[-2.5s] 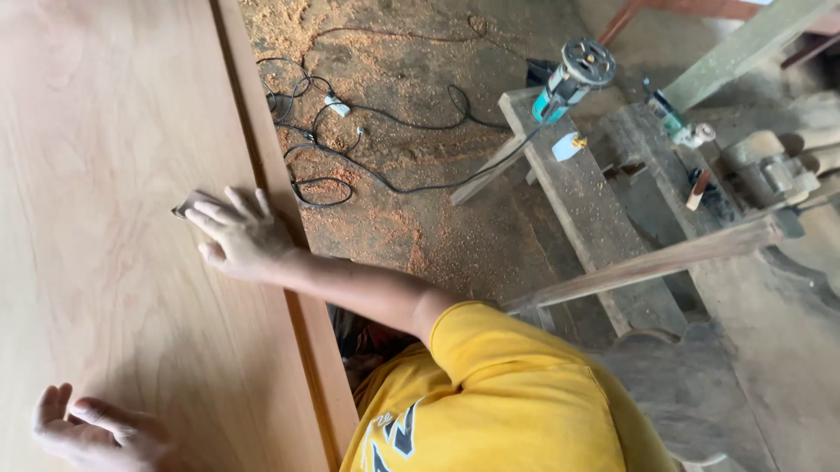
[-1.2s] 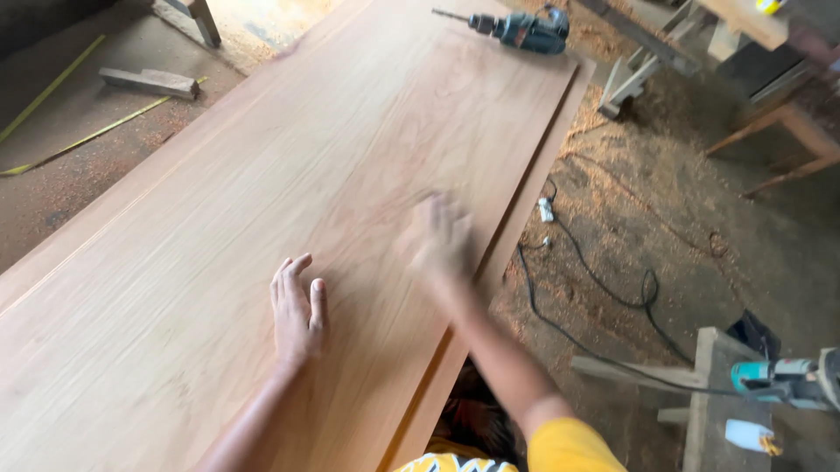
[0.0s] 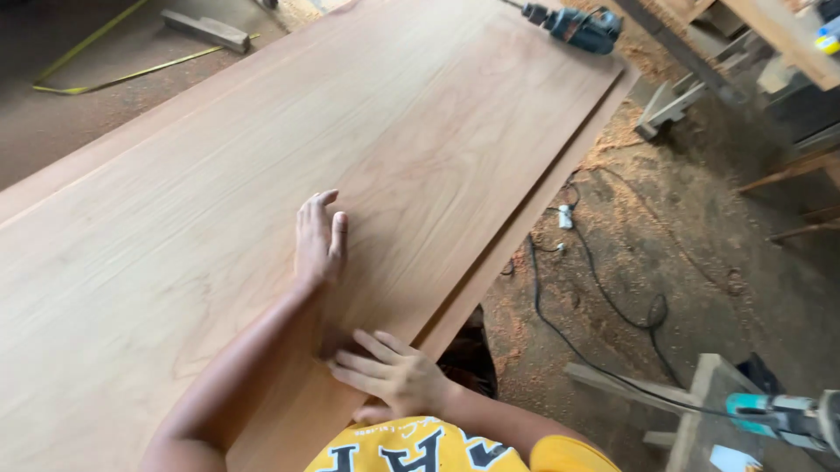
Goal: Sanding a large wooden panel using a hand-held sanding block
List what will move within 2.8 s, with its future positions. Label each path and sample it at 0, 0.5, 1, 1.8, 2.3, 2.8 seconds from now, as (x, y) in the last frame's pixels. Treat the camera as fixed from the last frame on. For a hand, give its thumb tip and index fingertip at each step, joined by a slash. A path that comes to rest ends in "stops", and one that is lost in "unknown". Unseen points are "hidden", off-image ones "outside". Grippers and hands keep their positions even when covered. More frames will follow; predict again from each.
small brown sanding block: (341, 346) (357, 338) (375, 314) (535, 183) (519, 183) (487, 180)
right hand: (353, 423)/(331, 372) (371, 401)/(354, 358) (387, 367)/(373, 329) (500, 201)/(529, 184) (475, 209)/(506, 190) (458, 209)/(474, 181)

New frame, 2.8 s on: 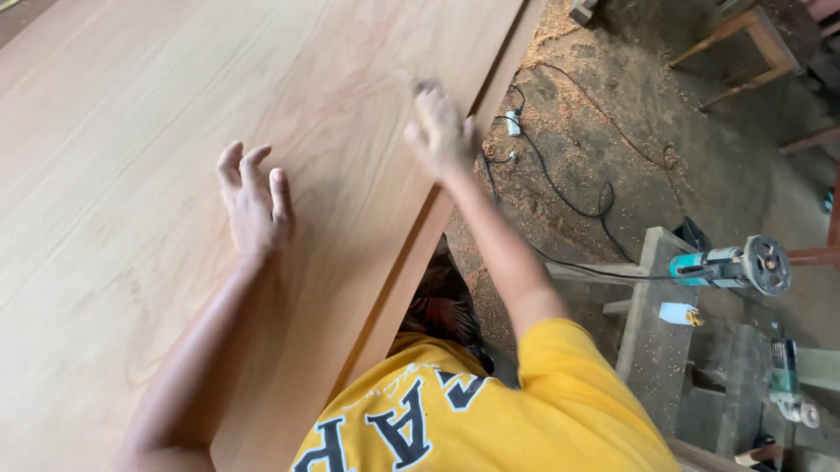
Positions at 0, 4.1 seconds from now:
small brown sanding block: (428, 92) (374, 26)
left hand: (278, 171)/(266, 151) (389, 74)/(383, 33)
right hand: (402, 132)/(414, 96) (433, 65)/(439, 46)

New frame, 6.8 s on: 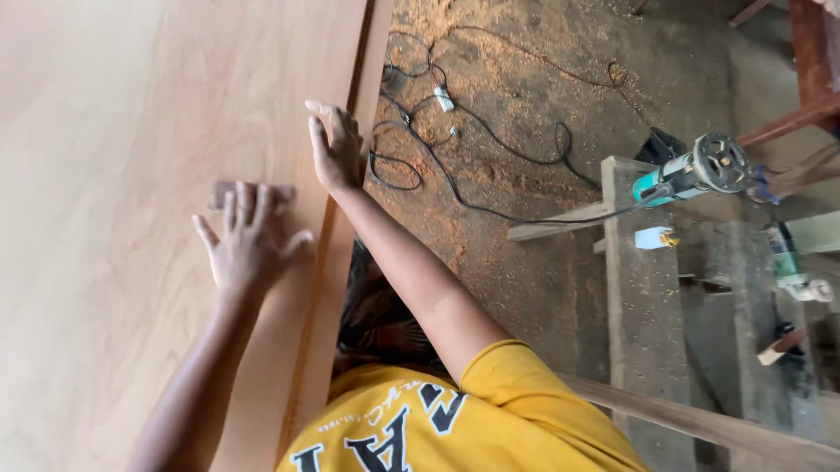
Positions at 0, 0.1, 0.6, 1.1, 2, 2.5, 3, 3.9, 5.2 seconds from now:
small brown sanding block: (252, 195) (275, 249) (286, 202) (293, 165) (298, 147) (320, 154) (285, 166) (282, 248) (235, 376)
left hand: (309, 238)/(266, 184) (329, 300)/(293, 236) (341, 248)/(299, 195) (328, 195)/(277, 145) (125, 307)/(103, 275) (134, 298)/(113, 267) (134, 295)/(113, 269) (134, 299)/(116, 270) (141, 295)/(119, 267)
right hand: (313, 116)/(308, 104) (316, 114)/(308, 105) (348, 118)/(331, 107) (319, 129)/(309, 107) (285, 208)/(285, 162) (306, 213)/(303, 172) (285, 215)/(276, 179) (298, 299)/(277, 264) (273, 404)/(241, 370)

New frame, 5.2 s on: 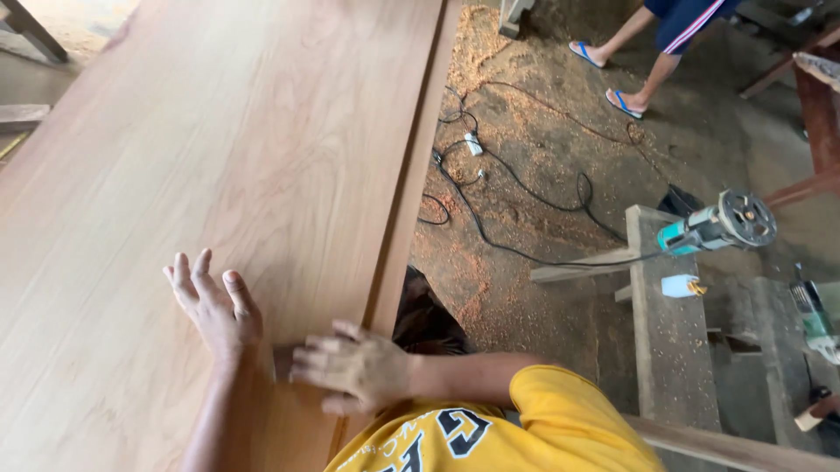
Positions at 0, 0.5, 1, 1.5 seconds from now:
small brown sanding block: (293, 363) (311, 332) (298, 369) (291, 341)
right hand: (324, 394)/(298, 359) (327, 367)/(308, 325) (326, 399)/(299, 363) (324, 361)/(298, 342)

